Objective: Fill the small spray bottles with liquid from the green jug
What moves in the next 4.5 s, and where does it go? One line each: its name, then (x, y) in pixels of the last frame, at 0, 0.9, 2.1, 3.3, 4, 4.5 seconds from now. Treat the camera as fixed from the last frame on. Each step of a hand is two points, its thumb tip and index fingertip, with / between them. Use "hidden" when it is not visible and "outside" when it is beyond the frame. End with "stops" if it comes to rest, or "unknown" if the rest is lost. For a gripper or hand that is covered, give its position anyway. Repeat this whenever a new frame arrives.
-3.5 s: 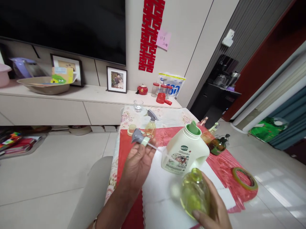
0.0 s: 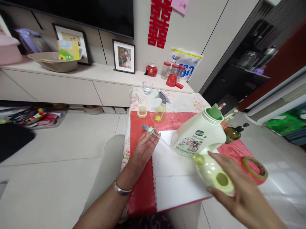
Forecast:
smooth yellow spray bottle: hidden (181, 166) (179, 166) (178, 163) (165, 167) (172, 163)
grey trigger spray head: (148, 129) (162, 140) (159, 137) (157, 136) (151, 134) (156, 134)
left hand: (150, 132)/(151, 128) (168, 148)/(169, 143) (164, 144)/(164, 141) (163, 144)/(163, 139) (157, 141)/(157, 136) (159, 141)/(160, 137)

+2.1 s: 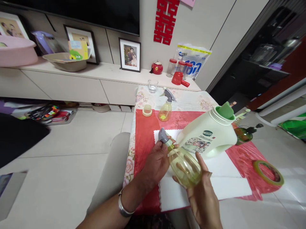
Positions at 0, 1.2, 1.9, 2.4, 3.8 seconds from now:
smooth yellow spray bottle: (185, 167) (183, 164) (170, 167) (177, 164) (171, 163)
grey trigger spray head: (164, 137) (162, 135) (156, 132) (161, 133) (158, 131)
left hand: (169, 144)/(169, 140) (168, 144)/(168, 139) (162, 141)/(162, 136) (165, 140)/(165, 136) (157, 138)/(165, 137)
right hand: (206, 172)/(199, 154) (186, 175)/(195, 159) (186, 167)/(177, 155) (193, 171)/(193, 157) (177, 173)/(177, 154)

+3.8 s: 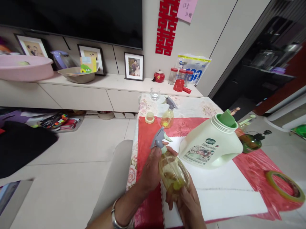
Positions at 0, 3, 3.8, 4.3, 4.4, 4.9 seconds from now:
smooth yellow spray bottle: (173, 173) (165, 130) stops
grey trigger spray head: (160, 139) (168, 115) stops
dark green bottle: (250, 142) (215, 219) (196, 200) (261, 194) (274, 183) (270, 132)
black pump head: (262, 135) (212, 182) (189, 156) (172, 146) stops
left hand: (159, 147)/(167, 145) (219, 205)/(228, 190) (201, 174)/(197, 158) (175, 146)/(174, 144) (178, 150)/(176, 148) (175, 149)/(174, 147)
right hand: (180, 184)/(180, 162) outside/(197, 183) (198, 198)/(193, 172) (261, 205)/(268, 174) (271, 195)/(287, 164) (258, 143)/(273, 109)

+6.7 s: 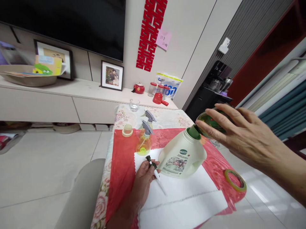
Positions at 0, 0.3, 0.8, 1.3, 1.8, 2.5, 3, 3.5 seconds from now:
dark green bottle: (212, 125) (213, 126) (229, 167) (181, 192) (173, 191) (174, 197) (168, 196) (159, 198)
black pump head: (152, 162) (152, 162) (143, 158) (143, 157) (157, 169) (156, 168) (155, 163) (152, 166)
left hand: (156, 165)/(154, 162) (155, 165)/(154, 162) (147, 160)/(145, 158) (148, 159)/(144, 156) (162, 175)/(161, 166) (160, 176)/(160, 171) (158, 174)/(160, 166) (159, 189)/(156, 165)
right hand: (218, 129)/(200, 123) (223, 130)/(202, 122) (224, 178)/(232, 147) (184, 201)/(183, 175) (172, 201)/(176, 171) (190, 196)/(186, 178) (184, 186)/(165, 180) (164, 209)/(166, 177)

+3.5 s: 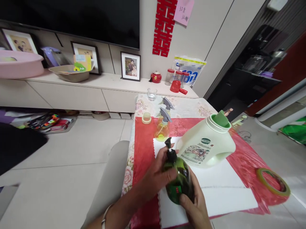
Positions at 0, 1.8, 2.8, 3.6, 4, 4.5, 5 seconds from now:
dark green bottle: (178, 180) (162, 146) stops
black pump head: (170, 149) (163, 134) (167, 132) stops
ribbed yellow spray bottle: hidden (243, 139) (202, 209) hidden hidden (259, 130) (248, 118)
grey trigger spray head: (240, 121) (273, 127) (216, 182) (216, 187) (172, 147) (179, 165) (180, 163)
left hand: (177, 172)/(174, 150) (163, 157)/(148, 141) (225, 212)/(200, 173) (215, 197)/(210, 176) (182, 158)/(178, 144) (182, 177)/(182, 165) (183, 177)/(184, 166)
right hand: (182, 191)/(184, 163) (240, 135)/(252, 133) (207, 222)/(195, 175) unknown

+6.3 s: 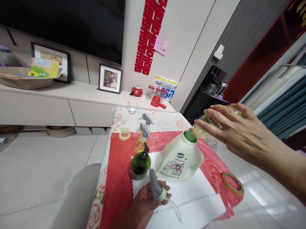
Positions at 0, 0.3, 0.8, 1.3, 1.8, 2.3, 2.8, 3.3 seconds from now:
ribbed yellow spray bottle: (214, 122) (215, 122) (216, 187) (194, 204) (180, 206) (176, 212) (173, 209) (170, 212)
grey trigger spray head: (156, 186) (156, 187) (135, 170) (123, 165) (147, 178) (148, 181) (143, 175) (138, 176)
left hand: (162, 201)/(163, 186) (162, 202)/(163, 187) (142, 180)/(143, 167) (133, 172)/(131, 159) (155, 189)/(156, 176) (155, 196)/(159, 182) (152, 186)/(153, 177) (146, 191)/(150, 180)
right hand: (216, 127)/(198, 123) (219, 127)/(199, 123) (215, 196)/(211, 165) (196, 214)/(192, 183) (179, 219)/(180, 183) (178, 228)/(180, 188) (195, 206)/(183, 188) (188, 218)/(171, 189)

